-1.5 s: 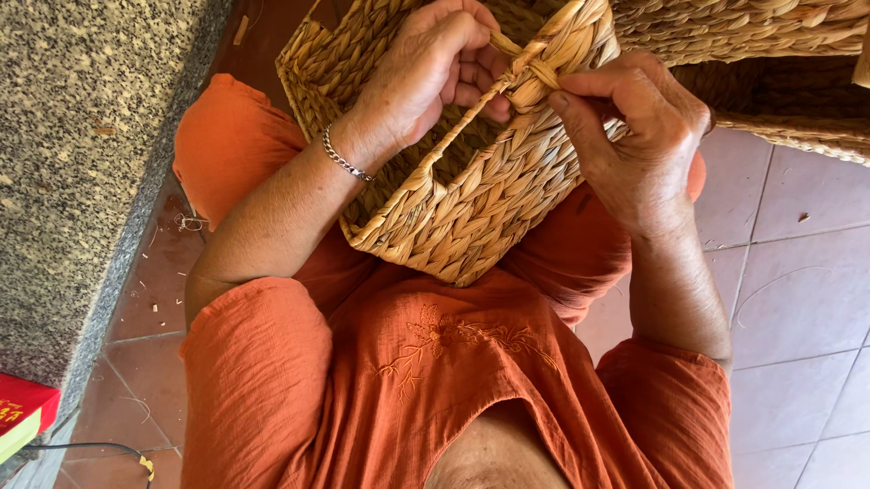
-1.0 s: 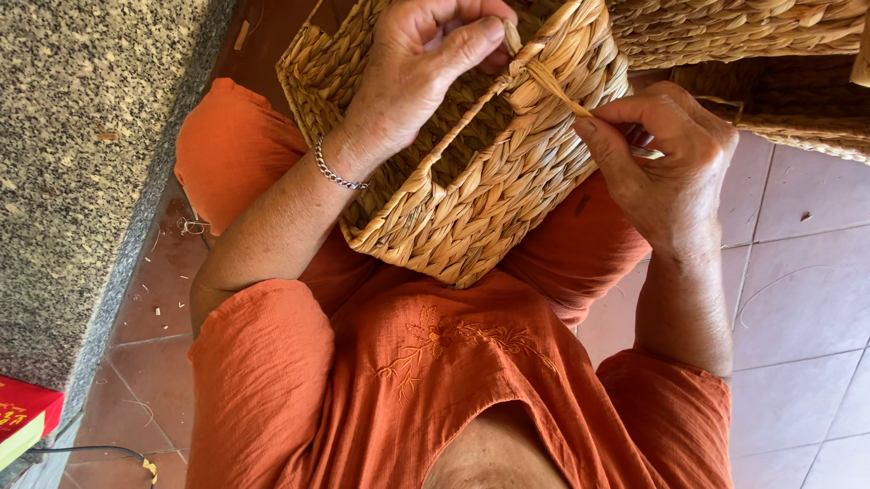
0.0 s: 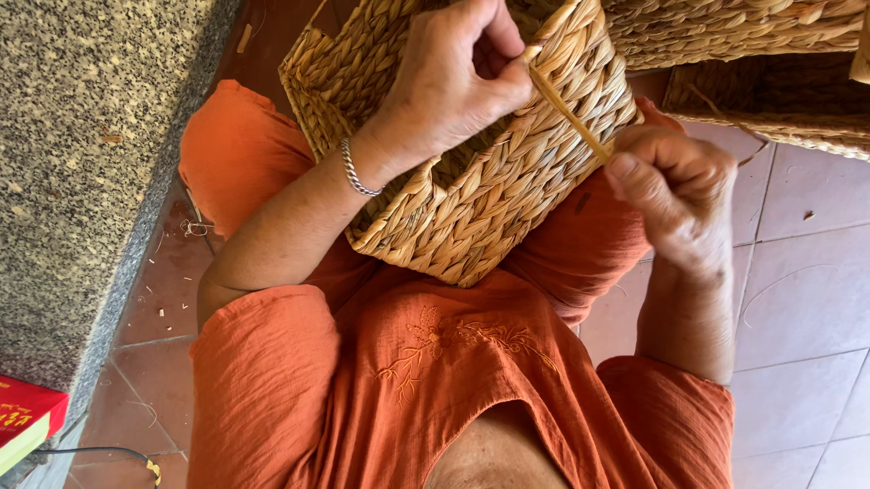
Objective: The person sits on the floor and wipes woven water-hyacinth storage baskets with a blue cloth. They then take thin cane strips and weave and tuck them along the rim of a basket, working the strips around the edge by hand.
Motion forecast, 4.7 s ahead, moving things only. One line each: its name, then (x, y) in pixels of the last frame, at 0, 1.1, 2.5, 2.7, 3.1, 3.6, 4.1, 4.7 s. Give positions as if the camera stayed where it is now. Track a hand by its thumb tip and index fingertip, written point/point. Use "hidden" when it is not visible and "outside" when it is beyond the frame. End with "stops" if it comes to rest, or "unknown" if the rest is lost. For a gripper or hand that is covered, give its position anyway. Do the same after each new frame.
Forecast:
woven water-hyacinth basket: (462, 156) (457, 143) (448, 143) stops
thin cane strip: (571, 120) (442, 29) hidden (433, 35) (393, 61) (384, 48) (384, 57) (395, 68)
left hand: (526, 64)/(517, 41) outside/(398, 1) unknown
right hand: (608, 161)/(614, 192) (526, 65)/(537, 52) (549, 90)/(535, 91) (547, 90)/(536, 93) (538, 98)/(533, 97) (542, 91)/(538, 97) (540, 93)/(535, 99) (547, 99)/(537, 98)

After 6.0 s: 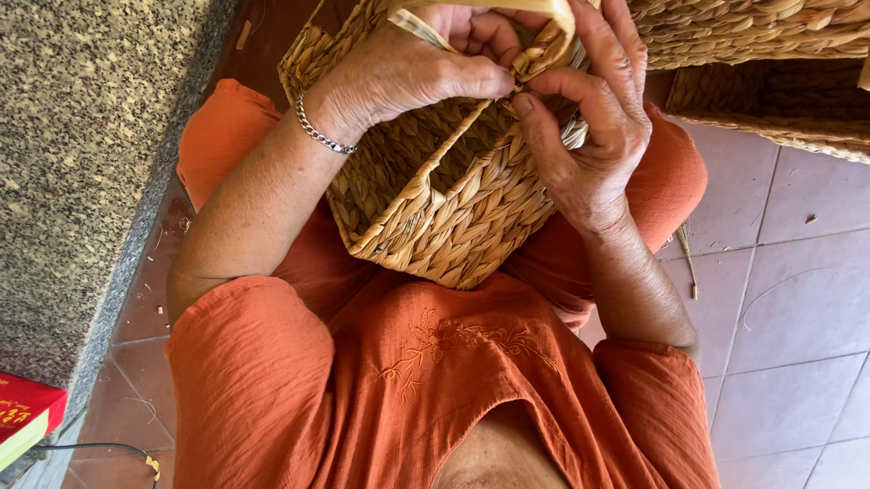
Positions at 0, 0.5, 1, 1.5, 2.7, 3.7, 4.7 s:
thin cane strip: (469, 4) (484, 15) (478, 46) (469, 107) (434, 28) (472, 8) (534, 10)
left hand: (501, 85)/(535, 50) (504, 91)/(545, 45) (492, 87)/(535, 11) (521, 78)/(549, 27) (514, 108)/(555, 25) (509, 79)/(542, 14) (489, 44)/(512, 28)
right hand: (523, 98)/(538, 90) (518, 103)/(540, 94) (521, 100)/(542, 100) (551, 95)/(556, 89) (549, 87)/(545, 83) (535, 95)/(552, 91) (561, 93)/(564, 94)

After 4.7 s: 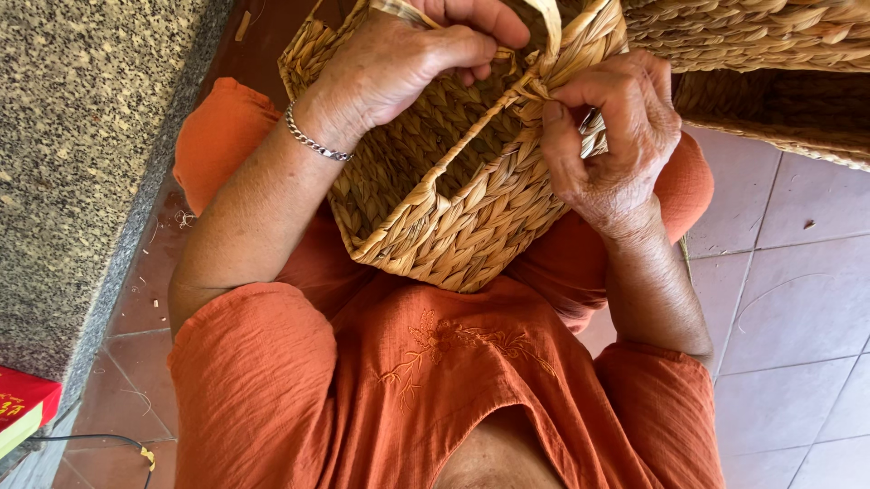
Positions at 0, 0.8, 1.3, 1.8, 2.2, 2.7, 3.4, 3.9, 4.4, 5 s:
woven water-hyacinth basket: (451, 147) (451, 147) (451, 148) (450, 148) (451, 148) (452, 147) (455, 142) (462, 146) (470, 155) (485, 158)
thin cane strip: (544, 14) (496, 57) (469, 15) (515, 9) (517, 15) (504, 12) (489, 18) (622, 191) (577, 205) (527, 124)
left hand: (496, 46)/(520, 31) (502, 49)/(507, 45) (502, 75)/(517, 57) (504, 75)/(514, 69) (514, 80)/(521, 78) (513, 79)/(519, 80) (525, 52)/(533, 49) (513, 71)/(519, 58) (536, 60)/(503, 84) (513, 87)/(495, 88)
right hand: (568, 99)/(572, 101) (566, 95)/(574, 100) (536, 98)/(536, 87) (538, 102)/(535, 97) (530, 105)/(534, 101) (544, 96)/(549, 92) (574, 111)/(577, 106) (808, 292)/(786, 297) (663, 290)/(659, 291) (531, 137)/(553, 157)

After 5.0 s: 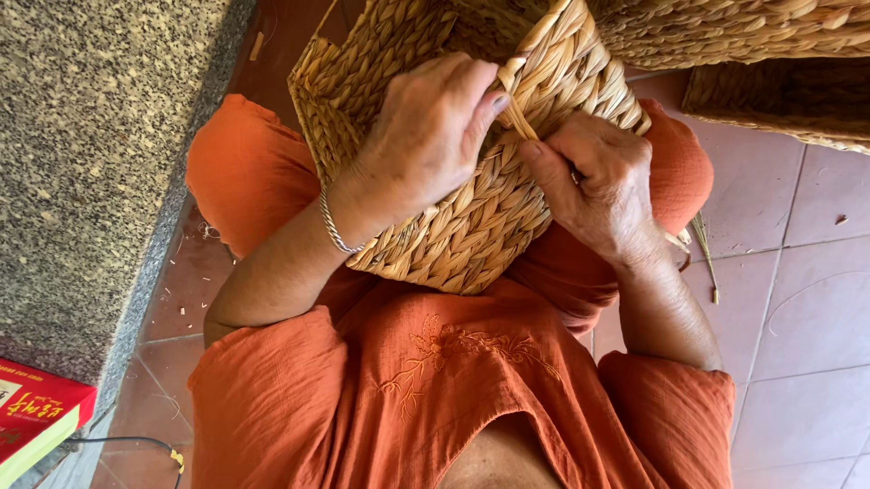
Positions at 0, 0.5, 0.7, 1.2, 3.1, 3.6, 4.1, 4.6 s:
woven water-hyacinth basket: (483, 163) (488, 160) (489, 160) (484, 162) (450, 144) stops
thin cane strip: (525, 128) (531, 147) (532, 152) (542, 147) (410, 41) (408, 43) (405, 45) (375, 60)
right hand: (529, 140)/(553, 159) (553, 177)/(554, 203) (554, 184)/(552, 209) (565, 187)/(566, 205) (488, 85)/(498, 65) (491, 129)/(509, 118) (494, 113)/(506, 112) (496, 111)/(509, 98)

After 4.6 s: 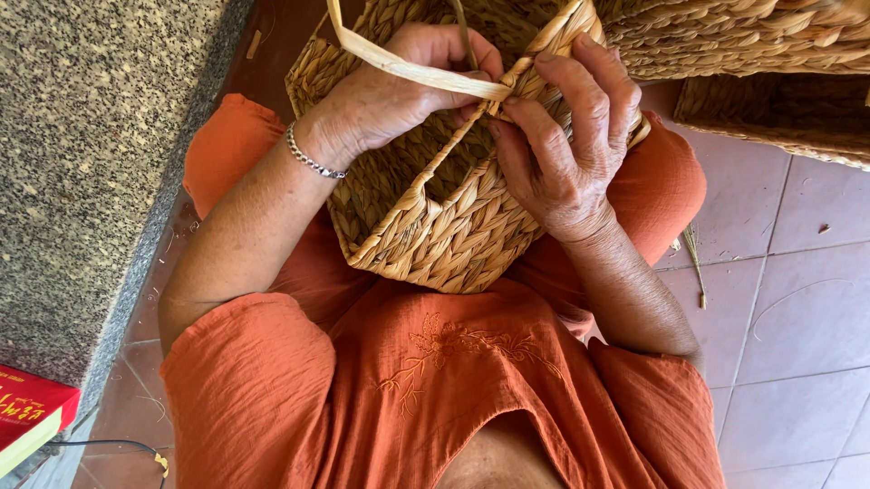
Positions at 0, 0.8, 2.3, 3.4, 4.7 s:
woven water-hyacinth basket: (455, 147) (453, 146) (464, 154) (486, 163) (488, 164)
thin cane strip: (381, 58) (371, 104) (611, 199) (527, 129) (519, 164)
left hand: (490, 85)/(496, 78) (491, 88)/(504, 86) (478, 100)/(494, 77) (471, 113)/(489, 49) (476, 111)/(488, 74)
right hand: (501, 113)/(516, 100) (513, 115)/(526, 102) (709, 297)/(714, 304) (542, 148)/(549, 178) (531, 200)/(545, 234)

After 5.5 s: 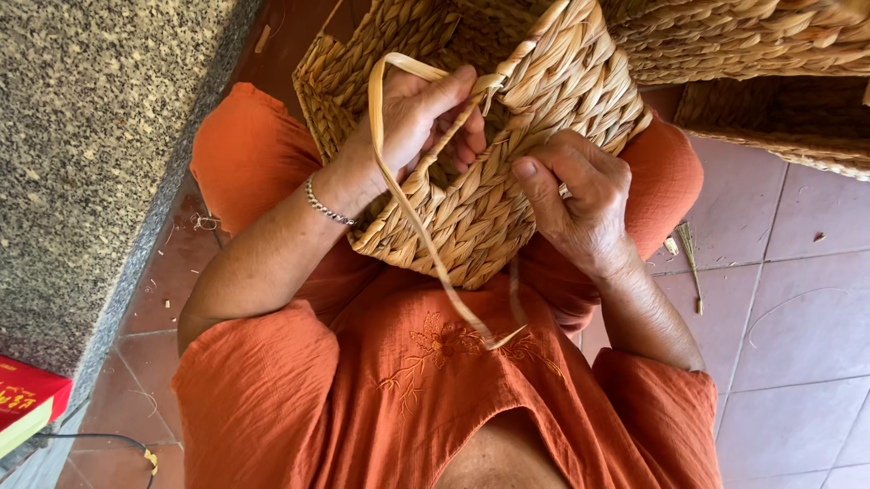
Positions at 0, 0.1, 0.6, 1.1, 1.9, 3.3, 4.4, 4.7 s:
woven water-hyacinth basket: (483, 156) (480, 154) (467, 144) (484, 162) (502, 151) (490, 138) (481, 139) (478, 148)
thin cane strip: (397, 190) (379, 189) (433, 42) (521, 127) (511, 220) (528, 158) (509, 147) (511, 169)
left hand: (457, 74)/(469, 123) (461, 81)/(469, 118) (476, 142)/(455, 158) (499, 111)/(492, 103) (520, 118)/(483, 113) (491, 122)/(487, 75) (426, 104)/(412, 123) (485, 169)/(475, 120)
right hand: (523, 155)/(527, 164) (518, 156)/(521, 156) (490, 129)/(500, 140) (541, 144)/(553, 176) (526, 402)/(510, 366) (524, 222)/(535, 223) (510, 184)/(508, 184) (497, 229)/(522, 231)

